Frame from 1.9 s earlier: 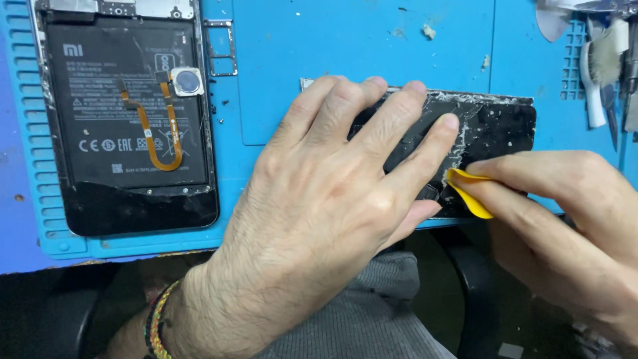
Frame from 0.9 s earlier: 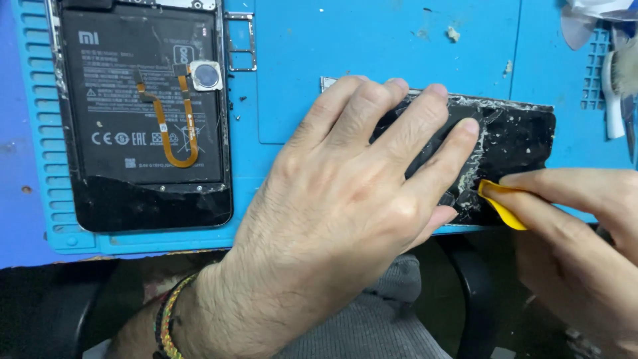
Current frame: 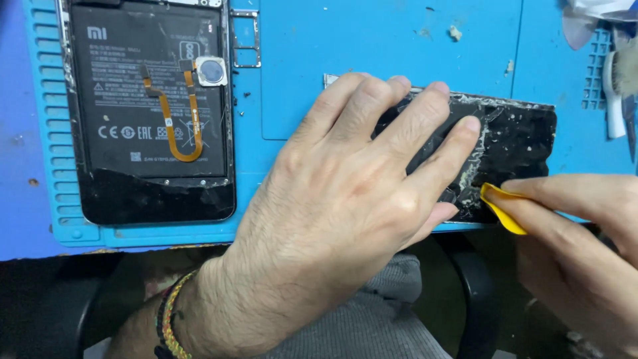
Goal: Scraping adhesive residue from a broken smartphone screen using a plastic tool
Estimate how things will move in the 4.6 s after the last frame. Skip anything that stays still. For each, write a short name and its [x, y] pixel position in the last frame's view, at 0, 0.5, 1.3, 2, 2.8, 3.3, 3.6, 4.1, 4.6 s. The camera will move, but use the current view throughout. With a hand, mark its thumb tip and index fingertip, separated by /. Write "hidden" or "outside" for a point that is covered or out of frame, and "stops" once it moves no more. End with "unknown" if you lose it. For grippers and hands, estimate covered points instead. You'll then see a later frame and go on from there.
yellow plastic scraper pick: [502, 206] [491, 204] [498, 211] [518, 211] [479, 217] [507, 218] [514, 214] [481, 213] [508, 215]
right hand: [518, 213]/[489, 189] [516, 221]/[488, 191] [530, 213]/[489, 197] [540, 218]/[498, 199] [504, 244]/[480, 207] [527, 233]/[491, 204] [532, 231]/[498, 199] [504, 241]/[482, 203] [527, 231]/[498, 202]

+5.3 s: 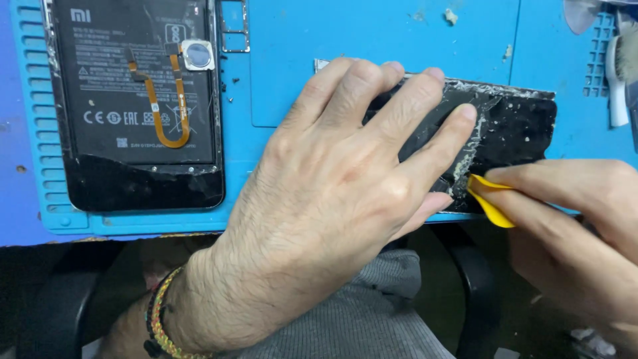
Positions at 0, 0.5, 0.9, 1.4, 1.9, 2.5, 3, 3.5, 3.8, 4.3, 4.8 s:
yellow plastic scraper pick: [488, 199] [490, 201] [487, 200] [484, 202] [469, 198] [469, 200] [491, 202] [475, 205] [479, 210] [500, 211] [474, 214]
right hand: [513, 220]/[483, 184] [511, 221]/[484, 184] [508, 220]/[478, 186] [505, 221]/[481, 187] [498, 223]/[472, 185] [495, 208]/[466, 187] [508, 207]/[476, 187] [507, 221]/[477, 191] [502, 237]/[477, 198] [522, 221]/[488, 197] [509, 242]/[476, 201]

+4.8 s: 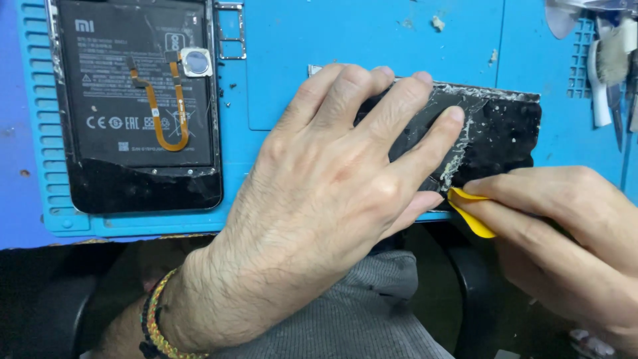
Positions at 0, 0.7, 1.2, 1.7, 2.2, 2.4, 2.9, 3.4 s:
yellow plastic scraper pick: [469, 209] [523, 185] [504, 202] [501, 207] [502, 211] [485, 217] [464, 212] [498, 210]
left hand: [433, 208]/[448, 113] [440, 206]/[465, 111] [440, 199]/[474, 109] [422, 205]/[449, 126] [419, 202]/[437, 131] [419, 202]/[437, 133] [418, 202]/[423, 135] [419, 191]/[421, 135]
right hand: [503, 236]/[470, 196] [525, 199]/[522, 173] [517, 227]/[507, 204] [526, 249]/[496, 198] [523, 232]/[487, 196] [513, 248]/[477, 203] [484, 225]/[456, 198] [528, 229]/[481, 196]

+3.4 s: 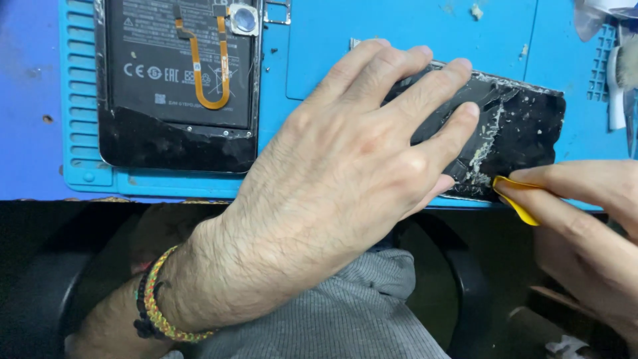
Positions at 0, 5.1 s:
left hand: [443, 172]/[454, 113] [448, 154]/[465, 108]

